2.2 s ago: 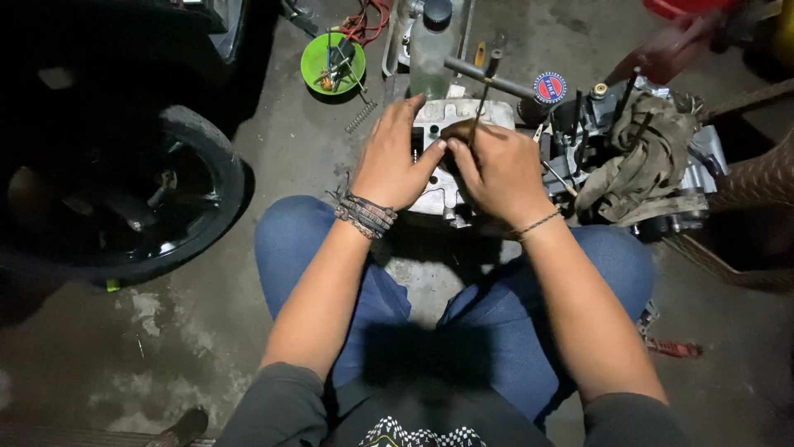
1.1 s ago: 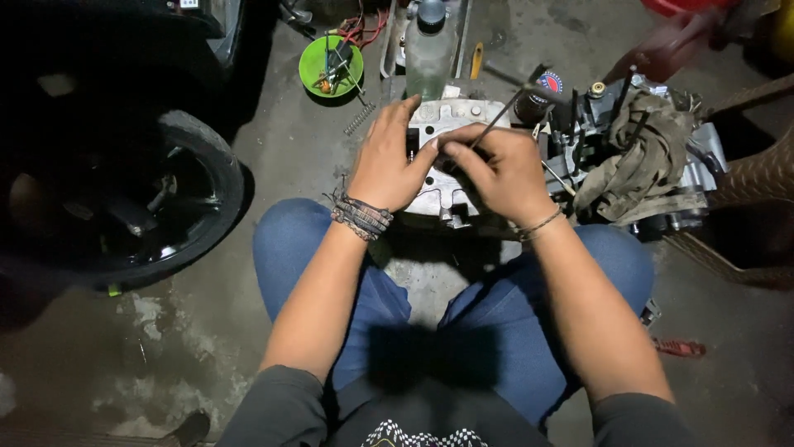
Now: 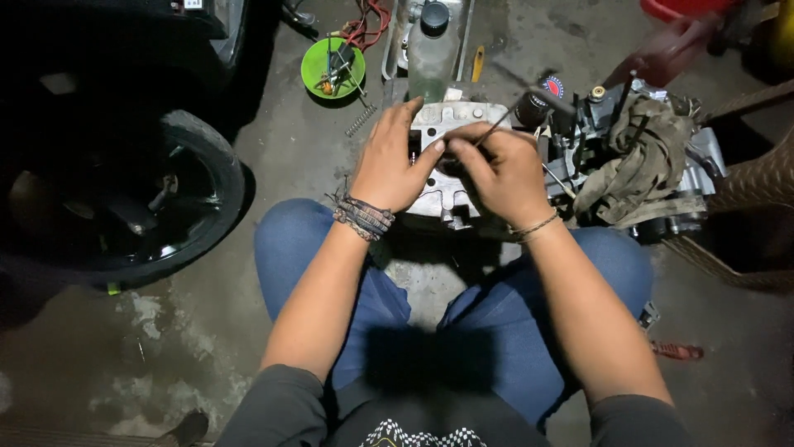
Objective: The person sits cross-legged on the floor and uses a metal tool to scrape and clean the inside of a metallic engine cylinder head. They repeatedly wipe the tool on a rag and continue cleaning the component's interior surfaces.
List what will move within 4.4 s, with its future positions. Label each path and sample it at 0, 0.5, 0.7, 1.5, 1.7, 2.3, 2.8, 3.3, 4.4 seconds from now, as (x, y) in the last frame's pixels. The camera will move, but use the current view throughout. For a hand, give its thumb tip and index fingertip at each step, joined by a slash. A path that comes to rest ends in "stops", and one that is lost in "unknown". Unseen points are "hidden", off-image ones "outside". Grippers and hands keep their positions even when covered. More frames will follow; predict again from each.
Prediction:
metal T-handle scraper tool: (505, 117) (500, 112) (520, 133) (538, 132) (541, 130) (520, 140) (512, 152) (548, 139) (527, 156)
right hand: (457, 147)/(449, 142) (461, 141)/(453, 134) (472, 140)/(460, 134) (497, 127)/(484, 126) (497, 125)/(484, 124) (482, 132)/(471, 131) (467, 144)/(454, 136) (500, 134)/(489, 128) (480, 140)/(474, 136)

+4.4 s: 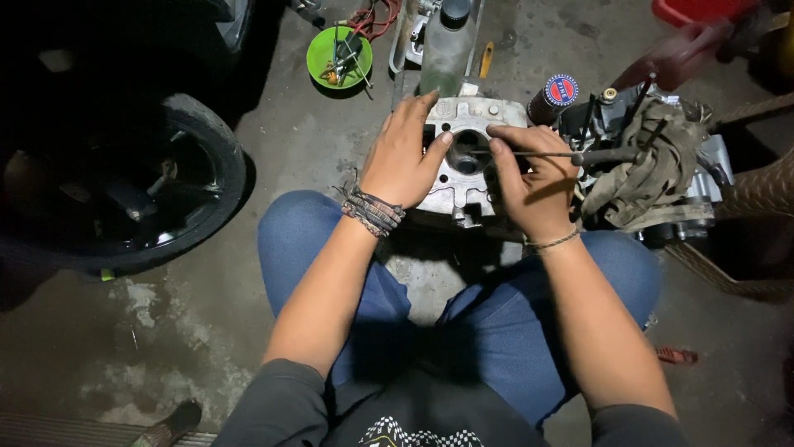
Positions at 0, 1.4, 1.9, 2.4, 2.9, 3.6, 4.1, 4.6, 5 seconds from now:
metal T-handle scraper tool: (543, 154) (548, 143) (548, 144) (547, 141) (536, 141) (542, 143) (543, 141) stops

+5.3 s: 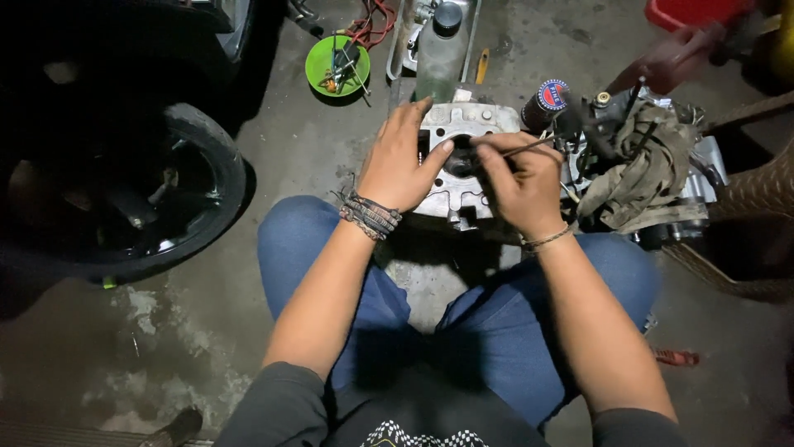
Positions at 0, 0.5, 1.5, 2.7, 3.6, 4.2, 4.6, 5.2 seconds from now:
metal T-handle scraper tool: (531, 147) (534, 152) (521, 149) (522, 152) (600, 143) (746, 246) (722, 233) (737, 227)
dirty gray-brown rag: (645, 170) (645, 170) (645, 170) (645, 170) (645, 170) (682, 168) (640, 175) (652, 180)
left hand: (451, 146)/(431, 99) (451, 146)/(430, 101) (452, 148)/(430, 103) (451, 149)/(429, 104) (465, 141)/(470, 101) (657, 224)/(644, 188) (603, 198)/(589, 189) (637, 210)/(636, 206)
right hand: (482, 148)/(475, 146) (489, 142)/(478, 142) (476, 150)/(470, 145) (481, 152)/(470, 149) (569, 131)/(552, 131) (702, 209)/(701, 200) (671, 203)/(673, 195) (691, 205)/(687, 191)

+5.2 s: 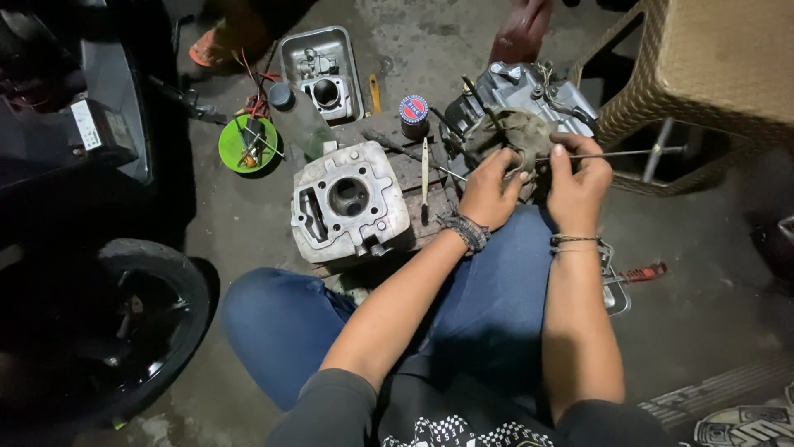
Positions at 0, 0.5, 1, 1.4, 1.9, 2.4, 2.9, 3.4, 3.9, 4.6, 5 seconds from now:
metal T-handle scraper tool: (605, 154) (593, 149) (608, 157) (468, 161) (391, 192) (370, 206) (346, 204) (347, 205) (354, 212) (362, 200) (367, 192)
dirty gray-brown rag: (515, 144) (513, 147) (490, 162) (401, 223) stops
left hand: (522, 171)/(520, 167) (510, 170)/(504, 159) (478, 199)/(452, 166) (280, 194)/(279, 173) (292, 186)/(282, 167) (295, 182)/(285, 165) (299, 181)/(287, 162) (301, 178)/(288, 159) (303, 179)/(288, 161) (304, 178)/(289, 159) (285, 181)/(280, 161)
right hand: (563, 149)/(555, 138) (542, 150)/(538, 148) (571, 137)/(567, 129) (420, 167)/(408, 143) (347, 193)/(334, 186) (332, 204)/(322, 195) (329, 197)/(320, 196) (333, 195)/(325, 197) (336, 199)/(324, 202) (329, 196)/(323, 195) (333, 195)/(324, 192)

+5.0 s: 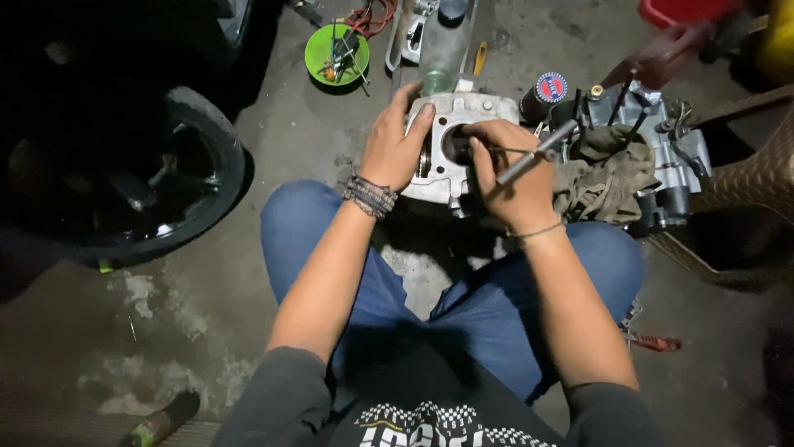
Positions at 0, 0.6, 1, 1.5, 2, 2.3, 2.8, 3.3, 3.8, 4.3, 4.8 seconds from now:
metal T-handle scraper tool: (509, 150) (502, 160) (525, 157) (531, 149) (524, 145) (523, 149) (531, 147) (521, 148) (516, 147) (527, 141) (527, 141)
right hand: (473, 139)/(464, 133) (467, 145)/(459, 138) (484, 146)/(473, 140) (491, 142)/(480, 136) (481, 146)/(469, 139) (481, 146)/(472, 140) (487, 141)/(476, 135) (478, 145)/(468, 140) (474, 148)/(464, 140) (485, 138)/(475, 132) (481, 142)/(473, 137)

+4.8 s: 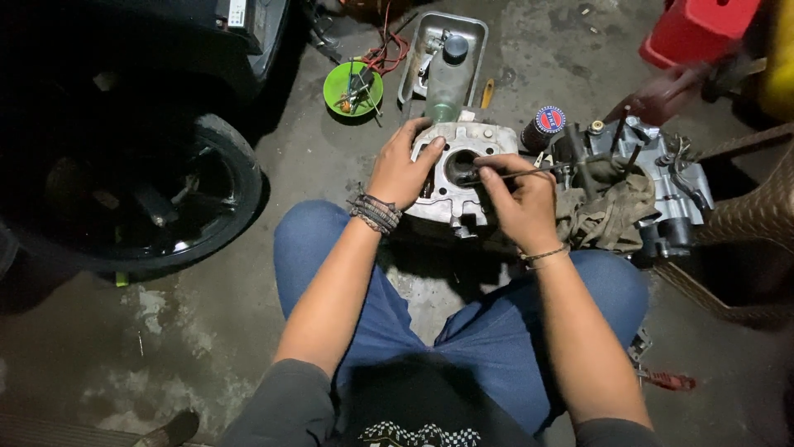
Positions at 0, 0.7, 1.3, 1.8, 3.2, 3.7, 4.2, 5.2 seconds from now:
metal T-handle scraper tool: (527, 171) (529, 173) (529, 170) (526, 172) (528, 171) (522, 173) (511, 177) (525, 178)
left hand: (441, 142)/(430, 123) (441, 144)/(428, 124) (440, 143)/(427, 123) (442, 143)/(428, 123) (442, 143)/(429, 124) (444, 145)/(431, 125) (447, 146)/(430, 119) (466, 162)/(455, 128)

